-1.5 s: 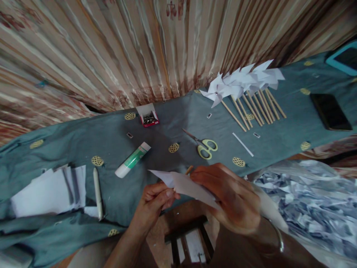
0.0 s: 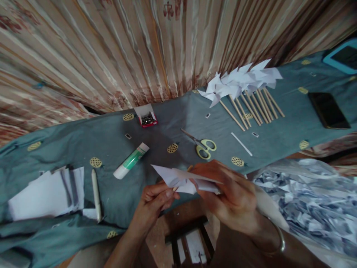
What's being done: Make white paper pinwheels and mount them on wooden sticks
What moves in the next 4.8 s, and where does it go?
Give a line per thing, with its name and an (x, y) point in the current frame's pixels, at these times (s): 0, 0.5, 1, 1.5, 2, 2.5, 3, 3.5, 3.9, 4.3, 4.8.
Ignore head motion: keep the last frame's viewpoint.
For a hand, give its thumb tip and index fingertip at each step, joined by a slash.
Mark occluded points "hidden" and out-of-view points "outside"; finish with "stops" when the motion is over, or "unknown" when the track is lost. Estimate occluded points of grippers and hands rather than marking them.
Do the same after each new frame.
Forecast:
white paper pinwheel: (186, 179) (187, 165) (184, 163) (175, 183) (172, 196) (163, 200) (163, 198) (165, 197) (168, 192) stops
wooden stick: (173, 193) (173, 186) (173, 185) (170, 208) (168, 224) (164, 223) (164, 223) (165, 231) (169, 233) (170, 240) (171, 241)
left hand: (173, 190)/(176, 199) (175, 186)/(179, 189) (175, 188)/(178, 182) (174, 218)/(174, 202) (170, 233)/(173, 211) (165, 232)/(169, 214) (164, 229)/(168, 212) (168, 232)/(170, 214) (172, 235)/(172, 216) (174, 234)/(173, 216) (174, 233)/(175, 217)
right hand: (201, 182)/(193, 178) (189, 168)/(190, 167) (184, 165)/(185, 159) (177, 192)/(178, 177) (173, 204)/(175, 190) (163, 208)/(166, 193) (164, 205)/(166, 192) (165, 202)/(170, 192) (171, 195)/(174, 190) stops

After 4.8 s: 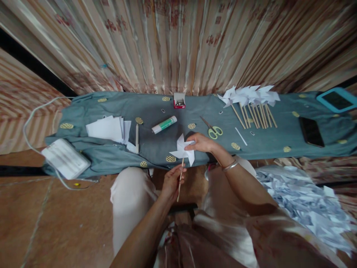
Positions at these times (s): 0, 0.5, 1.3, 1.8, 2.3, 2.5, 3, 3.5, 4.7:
white paper pinwheel: (184, 150) (183, 151) (183, 150) (184, 151) (183, 148) (183, 134) (195, 110) (192, 109) (196, 110)
wooden stick: (181, 175) (182, 178) (182, 178) (183, 178) (182, 175) (182, 163) (190, 137) (187, 134) (187, 136)
metal thumbtack: hidden hidden hidden hidden hidden (183, 134) (195, 110) (192, 109) (196, 110)
left hand: (186, 167)/(184, 165) (186, 168)/(185, 167) (187, 169)/(185, 167) (187, 169)/(186, 167) (186, 167)/(185, 164) (187, 154)/(184, 153) (196, 129)/(192, 129) stops
right hand: (185, 150)/(187, 150) (185, 151)/(189, 150) (184, 151)/(187, 150) (184, 151)/(188, 150) (184, 148)/(187, 146) (191, 132)/(188, 130) (211, 108)/(206, 109) (202, 111)/(199, 108) (198, 110)/(196, 112)

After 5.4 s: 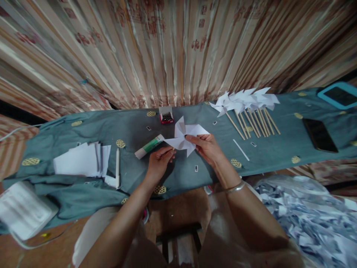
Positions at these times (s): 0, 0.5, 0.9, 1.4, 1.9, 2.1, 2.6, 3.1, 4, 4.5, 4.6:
white paper pinwheel: (185, 137) (178, 150) (177, 151) (177, 152) (177, 152) (176, 151) (173, 146) (172, 147) (177, 147) (178, 152) (178, 152)
metal thumbtack: (185, 137) (178, 150) (177, 152) (177, 153) (177, 153) (176, 152) (173, 148) (173, 151) hidden hidden hidden
right hand: (186, 138)/(185, 136) (179, 151)/(180, 147) (177, 153)/(178, 151) (177, 154)/(178, 152) (177, 154)/(178, 152) (177, 154)/(179, 152) (187, 144)/(187, 143) (176, 153)/(171, 151) (190, 146)/(188, 148) (184, 154)/(185, 154) (184, 155)/(185, 154)

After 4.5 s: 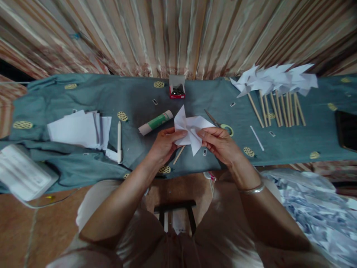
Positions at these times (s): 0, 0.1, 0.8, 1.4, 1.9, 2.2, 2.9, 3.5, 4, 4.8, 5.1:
white paper pinwheel: (189, 130) (188, 131) (192, 133) (193, 135) (190, 131) (192, 133) (192, 134) (192, 135) (191, 134) (173, 117) (174, 118)
metal thumbtack: hidden hidden hidden hidden hidden hidden (194, 137) (194, 138) (193, 138) (202, 138) (202, 137)
left hand: (190, 133)/(188, 131) (190, 133)/(188, 131) (192, 136)/(189, 134) (193, 139)/(190, 136) (189, 134)/(187, 134) (192, 137)/(190, 135) (196, 139)/(192, 137) (195, 141)/(193, 139) (196, 139)/(192, 138) (173, 120)/(170, 118) (172, 122)/(170, 120)
right hand: (197, 133)/(196, 134) (197, 134)/(196, 134) (197, 135)/(200, 139) (196, 141)/(202, 147) (209, 131)/(207, 125) (201, 140)/(200, 138) (198, 140)/(197, 139) (197, 140)/(197, 140) (196, 139)/(196, 140) (221, 120)/(219, 120) (204, 136)/(201, 137)

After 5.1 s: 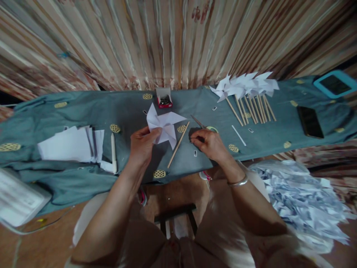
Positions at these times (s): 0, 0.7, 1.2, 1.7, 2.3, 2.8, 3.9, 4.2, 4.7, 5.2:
white paper pinwheel: (163, 126) (164, 127) (162, 134) (167, 137) (169, 135) (176, 138) (176, 140) stops
metal thumbtack: (191, 140) (184, 146) (184, 146) (183, 145) (193, 142) (181, 145) stops
left hand: (162, 130)/(160, 128) (165, 132)/(163, 130) (163, 138)/(160, 135) (166, 141)/(164, 138) (169, 138)/(167, 136) (176, 142)/(176, 141) (179, 144)/(178, 141) stops
right hand: (193, 139)/(190, 140) (187, 148)/(184, 151) (187, 147)/(184, 147) (186, 145)/(184, 147) (194, 144)/(194, 147) (186, 149)/(181, 149) (182, 148)/(180, 149) stops

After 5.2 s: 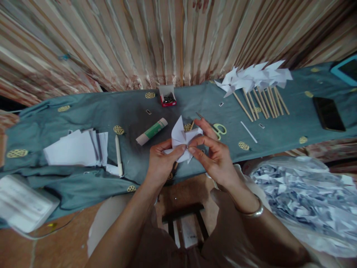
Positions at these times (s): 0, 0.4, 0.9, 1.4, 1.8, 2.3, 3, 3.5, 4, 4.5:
white paper pinwheel: (184, 141) (184, 141) (185, 140) (186, 139) (186, 140) (185, 140) (187, 139) (187, 140) (189, 141) (223, 128)
wooden stick: (176, 166) (176, 166) (176, 166) (176, 166) (176, 166) (176, 166) (176, 166) (176, 166) (176, 166) (185, 144)
metal thumbtack: (187, 147) (187, 146) (189, 145) (189, 143) (187, 144) (186, 143) (187, 142) (187, 143) (188, 144) (223, 129)
left hand: (187, 146)/(185, 143) (188, 146)/(185, 142) (189, 145)/(185, 145) (190, 144)/(185, 141) (188, 142)/(184, 140) (189, 144)/(183, 142) (189, 142)/(184, 141) (189, 142)/(184, 141) (191, 144)/(186, 143) (187, 140)/(187, 135)
right hand: (190, 148)/(190, 150) (190, 147)/(190, 150) (189, 147)/(190, 148) (189, 144)/(193, 138) (188, 143)/(199, 119) (188, 142)/(192, 124) (188, 141)/(193, 125) (189, 142)/(193, 125) (190, 144)/(193, 128) (225, 130)/(231, 122)

